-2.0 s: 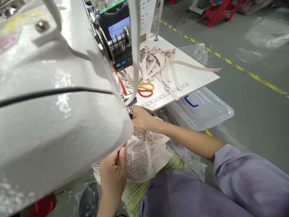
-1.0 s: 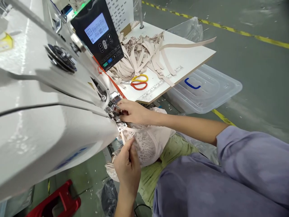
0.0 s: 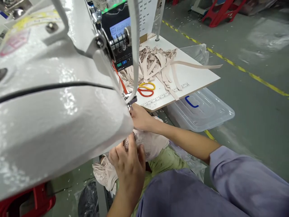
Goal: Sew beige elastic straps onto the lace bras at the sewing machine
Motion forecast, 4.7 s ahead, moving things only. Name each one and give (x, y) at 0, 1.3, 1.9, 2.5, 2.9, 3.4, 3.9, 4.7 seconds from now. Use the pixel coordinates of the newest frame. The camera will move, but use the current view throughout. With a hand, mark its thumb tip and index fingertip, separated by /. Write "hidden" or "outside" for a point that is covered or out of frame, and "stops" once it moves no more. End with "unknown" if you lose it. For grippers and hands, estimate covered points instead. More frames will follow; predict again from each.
beige lace bra: (150, 145) (144, 148) (148, 148) (161, 163) (157, 186) (138, 188) (132, 172) (135, 162)
beige elastic bra strap: hidden hidden hidden (139, 128) (135, 170) (66, 191) (124, 191) hidden
left hand: (139, 146)/(132, 133) (133, 143)/(115, 134) (137, 144)/(115, 133) (130, 165)/(126, 155) (124, 170)/(134, 178) (17, 206)/(26, 210) (119, 179)/(123, 181) (153, 186)/(153, 174)
right hand: (125, 117)/(124, 116) (136, 135)/(138, 127) (138, 137)/(140, 128) (149, 147)/(144, 142) (154, 179)/(152, 175) (168, 167)/(167, 165) (145, 177)/(143, 175) (142, 162)/(143, 162)

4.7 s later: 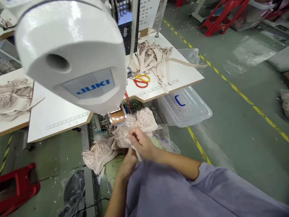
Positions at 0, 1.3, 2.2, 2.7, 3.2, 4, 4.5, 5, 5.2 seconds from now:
beige lace bra: (124, 136) (119, 143) (121, 138) (124, 135) (126, 132) (128, 131) (124, 131) (120, 125) (122, 124)
beige elastic bra strap: hidden (120, 136) (130, 140) (135, 139) (139, 132) (138, 130) (136, 127) (122, 111) (122, 111)
left hand: (137, 152)/(138, 146) (118, 141)/(119, 138) (126, 145)/(125, 145) (129, 141)/(129, 140) (131, 139)/(133, 141) (133, 134)/(131, 137) (124, 134)/(123, 131) unknown
right hand: (130, 135)/(130, 136) (125, 144)/(121, 143) (131, 140)/(130, 143) (133, 141)/(134, 143) (138, 136)/(137, 133) (135, 135)/(134, 135) (135, 130)/(134, 133) (125, 115)/(127, 117) (123, 114)/(126, 114)

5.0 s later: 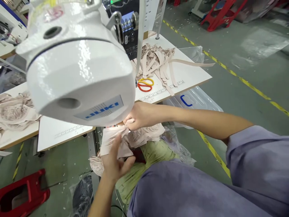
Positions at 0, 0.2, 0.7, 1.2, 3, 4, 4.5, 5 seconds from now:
beige lace bra: (129, 137) (129, 135) (127, 134) (125, 134) (135, 127) (136, 128) (146, 129) (135, 138)
beige elastic bra strap: (129, 122) (129, 122) hidden hidden hidden hidden hidden (133, 143)
right hand: (133, 126)/(135, 128) (130, 125)/(134, 125) (130, 122)/(127, 123) (133, 123)/(127, 125) (123, 106)/(119, 102) (138, 129)/(137, 124) (146, 148)/(149, 151) (138, 148)/(135, 141)

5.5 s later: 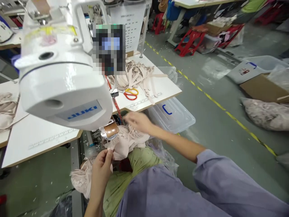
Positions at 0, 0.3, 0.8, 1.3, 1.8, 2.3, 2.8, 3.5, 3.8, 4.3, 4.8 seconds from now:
beige lace bra: (124, 142) (120, 143) (115, 148) (113, 151) (110, 152) (110, 151) (111, 147) (118, 161) (113, 140) (113, 136) (115, 135)
red and yellow scissors: (129, 93) (129, 97) (141, 153) (139, 152) (131, 154) (144, 140) (132, 102) stops
beige elastic bra strap: (113, 159) (111, 168) (107, 169) hidden hidden hidden hidden (121, 134) (115, 122) hidden hidden
left hand: (114, 149)/(114, 159) (110, 149)/(113, 157) (107, 149)/(110, 157) (106, 154)/(110, 161) (105, 153)/(107, 160) (102, 151)/(104, 161) (117, 157)/(121, 162) (142, 183)/(116, 149) (124, 149)/(112, 131) (114, 144)/(109, 130) (113, 142)/(109, 128)
right hand: (126, 120)/(123, 120) (129, 96)/(129, 94) (141, 160)/(134, 152) (138, 157)/(132, 151) (128, 162)/(122, 152) (136, 142)/(132, 137) unknown

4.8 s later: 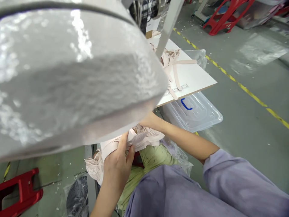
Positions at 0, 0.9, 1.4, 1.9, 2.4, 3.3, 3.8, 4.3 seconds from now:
beige lace bra: (133, 140) (135, 139) (138, 135) (144, 140) (165, 153) (152, 160) (155, 169) (147, 155)
beige elastic bra strap: hidden hidden hidden hidden hidden hidden (176, 163) (194, 113)
left hand: (131, 146)/(125, 130) (131, 148)/(124, 132) (135, 146)/(128, 128) (141, 147)/(118, 130) (171, 174)/(157, 150) (121, 166)/(115, 159) (112, 163)/(108, 162) (86, 173)/(88, 172)
right hand: (126, 112)/(130, 114) (130, 111)/(128, 111) (135, 114)/(133, 113) (141, 119)/(138, 115) (160, 142)/(157, 144) (165, 162)/(161, 163) (204, 202)/(203, 203) (230, 117)/(228, 120)

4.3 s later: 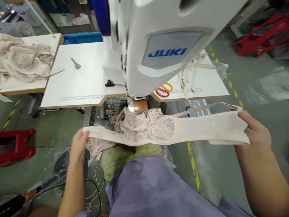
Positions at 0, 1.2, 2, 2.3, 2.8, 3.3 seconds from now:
beige lace bra: (151, 128) (132, 142) (162, 133) (174, 129) (180, 130) (181, 125)
beige elastic strap: (204, 66) (204, 66) (206, 54) (173, 60) (155, 121) (155, 115)
left hand: (92, 131)/(93, 131) (121, 140)/(119, 145) unknown
right hand: (236, 114)/(231, 117) (129, 156)/(130, 153) (223, 46)/(229, 42) (198, 37)/(196, 43) (189, 94)/(181, 89) (182, 91)/(173, 100)

